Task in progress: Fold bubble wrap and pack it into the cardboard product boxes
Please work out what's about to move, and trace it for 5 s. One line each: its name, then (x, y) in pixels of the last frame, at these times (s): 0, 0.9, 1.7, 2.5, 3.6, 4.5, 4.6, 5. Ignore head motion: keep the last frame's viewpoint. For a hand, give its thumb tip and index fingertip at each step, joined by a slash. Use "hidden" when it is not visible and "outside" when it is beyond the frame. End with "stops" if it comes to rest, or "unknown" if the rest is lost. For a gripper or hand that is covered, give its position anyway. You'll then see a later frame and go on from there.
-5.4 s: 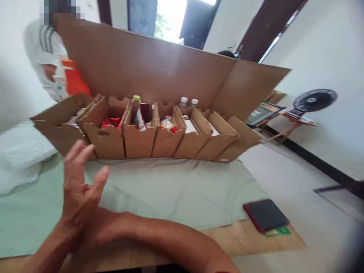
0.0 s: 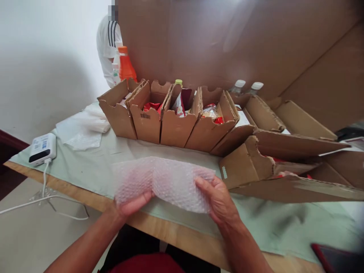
bubble wrap strip: (165, 182) (174, 185) (173, 186) (182, 204) (180, 183) (181, 187) (181, 189) (178, 184)
left hand: (141, 168)/(154, 161) (162, 179)/(168, 172) (146, 174)/(141, 168) (175, 159)/(181, 149) (167, 194)/(171, 176) (173, 205)/(178, 194) (170, 201)/(177, 193) (171, 184)/(170, 174)
right hand: (196, 179)/(191, 171) (186, 193)/(182, 178) (203, 185)/(200, 177) (197, 245)/(186, 227) (193, 209)/(183, 203) (191, 204)/(185, 199) (192, 203)/(185, 195) (188, 197)/(183, 189)

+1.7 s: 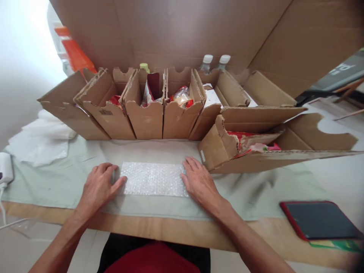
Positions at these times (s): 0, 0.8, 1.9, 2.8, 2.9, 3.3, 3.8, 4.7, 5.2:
bubble wrap strip: (155, 179) (161, 196) (158, 175) (158, 179) (159, 182) (156, 177) (163, 200) (267, 146) (254, 151)
left hand: (122, 174)/(118, 168) (149, 152)/(155, 140) (146, 190)/(148, 171) (151, 200)/(156, 188) (148, 196)/(154, 186) (148, 178)/(148, 168) (155, 198)/(149, 170) (242, 176)/(263, 179) (225, 171)/(236, 142)
right hand: (183, 172)/(180, 165) (177, 233)/(167, 217) (173, 198)/(164, 194) (170, 195)/(163, 190) (170, 193)/(163, 187) (168, 187)/(162, 181) (174, 210)/(170, 192) (272, 145)/(263, 148) (336, 126)/(319, 124)

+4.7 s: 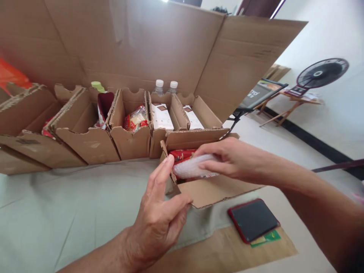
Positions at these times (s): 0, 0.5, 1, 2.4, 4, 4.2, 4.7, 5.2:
cardboard box with snack packets: (205, 176) (205, 176) (205, 173) (248, 180) (225, 137) stops
cardboard box with white carton: (198, 116) (198, 116) (198, 116) (198, 116) (198, 116) (197, 128) (216, 177) outside
bubble wrap strip: (195, 167) (185, 173) (177, 182) hidden hidden hidden hidden hidden
left hand: (178, 200)/(192, 202) (166, 195)/(166, 169) (176, 203)/(164, 170) (221, 261)/(226, 214) (194, 246)/(196, 216) (194, 249)/(196, 218) (158, 188)/(154, 168) (141, 221)/(154, 187)
right hand: (202, 164)/(196, 166) (234, 147)/(229, 144) (222, 186)/(226, 179) (258, 181)/(247, 166) (225, 155)/(226, 144) (202, 138)/(198, 129) (242, 227)/(235, 217) outside

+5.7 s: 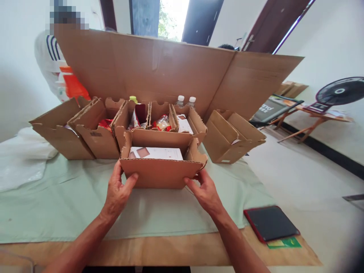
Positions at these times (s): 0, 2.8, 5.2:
cardboard box with white carton: (162, 161) (173, 147) (173, 147)
bubble wrap sheet: hidden (98, 196) (58, 200)
left hand: (137, 172)/(131, 158) (85, 202)/(100, 197) (32, 199)/(44, 189)

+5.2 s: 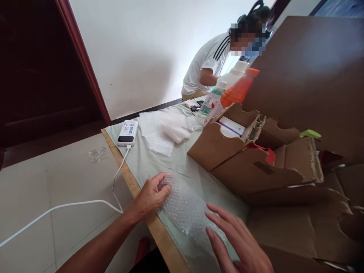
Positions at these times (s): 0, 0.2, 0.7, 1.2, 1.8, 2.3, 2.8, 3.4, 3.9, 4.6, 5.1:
bubble wrap sheet: (185, 209) (189, 210) (186, 203) (193, 208) (163, 159) (180, 89) (183, 97) (187, 104) (183, 114) (177, 131) (177, 131)
long bubble wrap strip: (175, 129) (175, 129) (170, 128) (174, 139) outside outside outside hidden hidden outside outside
left hand: (170, 187)/(175, 181) (167, 184)/(168, 166) (167, 183)/(173, 174) (167, 182)/(171, 174) (162, 148)/(157, 137) (182, 81)/(185, 70) unknown
right hand: (212, 230)/(204, 213) (184, 164)/(179, 158) (180, 138)/(177, 139) (194, 147)/(193, 152) (244, 264)/(230, 256) unknown

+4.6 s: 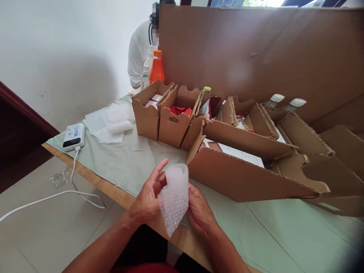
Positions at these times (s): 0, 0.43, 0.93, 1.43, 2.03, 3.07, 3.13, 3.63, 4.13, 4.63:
long bubble wrap strip: (175, 197) (192, 200) (200, 198) (239, 215) (210, 209) (202, 209) (207, 210) (202, 211) (151, 195) (156, 187)
left hand: (176, 197)/(167, 160) (189, 186)/(174, 160) (176, 193)/(178, 161) (153, 187)/(154, 188) (186, 176)/(183, 158) (183, 181)/(180, 179) (182, 180)/(179, 178) (162, 185)/(165, 186) (140, 207)/(139, 185) (134, 223)/(146, 197)
right hand: (175, 184)/(170, 185) (183, 236)/(207, 195) (218, 206)/(211, 197) (294, 230)/(295, 225) (260, 203)/(266, 197) (253, 240)/(245, 223) (272, 246)/(263, 232) (251, 223)/(248, 222) (174, 159)/(163, 148) (169, 218)/(159, 199)

